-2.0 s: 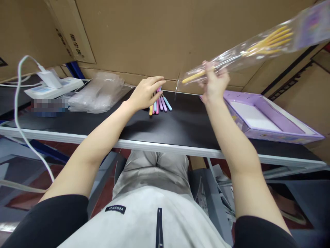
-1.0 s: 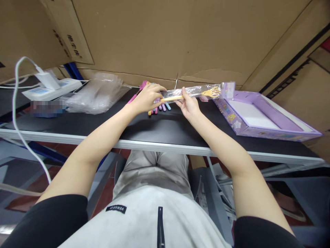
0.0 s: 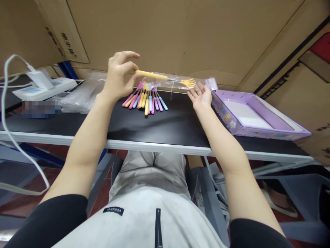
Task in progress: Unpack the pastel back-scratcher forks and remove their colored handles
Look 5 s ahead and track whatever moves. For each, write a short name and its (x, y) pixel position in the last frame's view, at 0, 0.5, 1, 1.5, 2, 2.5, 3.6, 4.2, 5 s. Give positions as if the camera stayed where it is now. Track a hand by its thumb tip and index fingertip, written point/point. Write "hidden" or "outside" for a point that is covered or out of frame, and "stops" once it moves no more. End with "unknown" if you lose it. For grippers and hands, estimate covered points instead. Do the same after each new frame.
clear plastic sleeve: (183, 84) (197, 85) (188, 89) (180, 104) (174, 115) (155, 122) (140, 125) (136, 129) (141, 113)
yellow back-scratcher fork: (165, 79) (137, 75) (141, 87) (144, 95) hidden hidden hidden hidden hidden
small purple label card: (211, 85) (224, 90) (219, 87) (201, 83) (184, 87) (164, 93) (163, 93) (162, 95) (202, 93)
left hand: (142, 73)/(141, 75) (128, 66)/(127, 67) (145, 87)/(141, 89) (148, 106)/(144, 106) (154, 99)/(150, 99) (165, 91)/(160, 98) (162, 93)/(158, 98) (159, 97)/(155, 99) (143, 86)/(140, 85)
right hand: (205, 81)/(197, 81) (217, 83)/(209, 82) (211, 80)/(203, 83) (198, 81)/(200, 86) (182, 86)/(185, 87) (162, 92)/(164, 90) (162, 93)/(164, 86) (163, 92)/(167, 96) (204, 92)/(202, 93)

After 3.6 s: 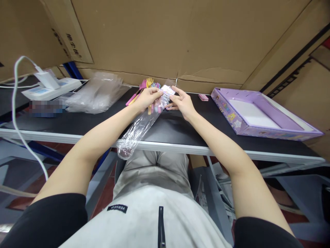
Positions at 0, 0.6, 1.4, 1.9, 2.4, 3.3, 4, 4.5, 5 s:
clear plastic sleeve: (143, 124) (139, 128) (144, 113) (145, 114) (146, 110) hidden hidden hidden hidden
small purple label card: (167, 92) (166, 94) (206, 92) (205, 94) (204, 96) hidden (203, 97) stops
left hand: (165, 93)/(161, 97) (162, 96)/(158, 98) (146, 85)/(143, 84) (146, 84)/(145, 84) (145, 82)/(138, 79) unknown
right hand: (165, 92)/(168, 85) (166, 92)/(171, 95) (208, 91)/(206, 92) unknown

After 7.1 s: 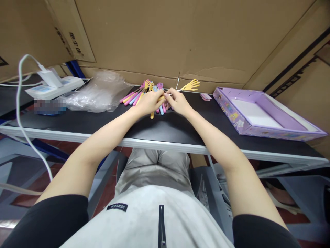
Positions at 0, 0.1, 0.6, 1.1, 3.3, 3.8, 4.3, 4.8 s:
yellow fork with metal shaft: (188, 87) (188, 87) (191, 82) (220, 72) (191, 96) stops
yellow fork handle: (161, 99) (161, 99) (163, 94) (155, 88) hidden (122, 89) (121, 93) (121, 98)
pile of clear plastic sleeves: (97, 93) (97, 93) (97, 93) (97, 93) hidden (92, 93) (90, 92) (88, 92)
left hand: (164, 99)/(163, 100) (164, 99)/(163, 100) (166, 95)/(164, 96) (156, 88)/(154, 89) unknown
right hand: (159, 91)/(160, 97) (160, 91)/(162, 98) (166, 84)/(170, 94) (207, 67)/(200, 73) (192, 97)/(189, 96) stops

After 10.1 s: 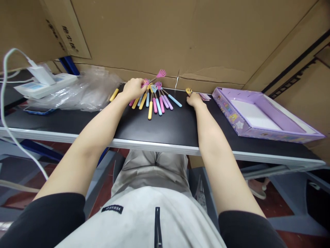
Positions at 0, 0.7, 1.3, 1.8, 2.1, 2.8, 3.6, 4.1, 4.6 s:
pink fork with metal shaft: (159, 75) (176, 62) (174, 65) (180, 55) (182, 57) (184, 60) (192, 46) (207, 83) hidden
pink fork handle: (144, 85) (157, 85) (157, 88) (162, 80) (163, 80) (167, 79) (167, 69) (128, 71) (121, 93)
left hand: (147, 84)/(144, 88) (159, 86)/(157, 84) (159, 89)/(158, 87) (165, 80)/(163, 84) (167, 81)/(164, 85) (166, 83)/(164, 83) (168, 74)/(163, 76) (130, 73)/(123, 81) (129, 95)/(126, 93)
right hand: (188, 98)/(188, 96) (157, 69)/(162, 79) (151, 74)/(161, 83) (159, 64)/(168, 75) (160, 62)/(171, 75) (164, 63)/(172, 74) (184, 47)/(184, 54) (203, 87)/(206, 88) unknown

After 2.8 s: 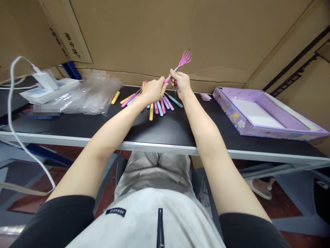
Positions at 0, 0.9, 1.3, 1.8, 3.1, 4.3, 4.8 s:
pink fork with metal shaft: (183, 61) (191, 48) (206, 83) hidden (190, 95) hidden hidden
pink fork handle: (167, 81) (166, 71) (128, 74) (123, 96) (118, 99) stops
blue fork with metal shaft: hidden hidden (164, 92) (164, 92) (164, 92) (173, 67) (190, 61)
blue fork handle: (176, 101) (176, 101) (176, 101) (176, 101) (176, 101) (184, 83) (166, 93)
left hand: (166, 84)/(164, 85) (168, 76)/(163, 78) (130, 76)/(124, 84) (130, 97)/(127, 95) (136, 97)/(123, 94) (163, 99)/(161, 101) (169, 97)/(167, 98)
right hand: (164, 65)/(172, 76) (183, 49)/(183, 56) (203, 87)/(205, 89) unknown

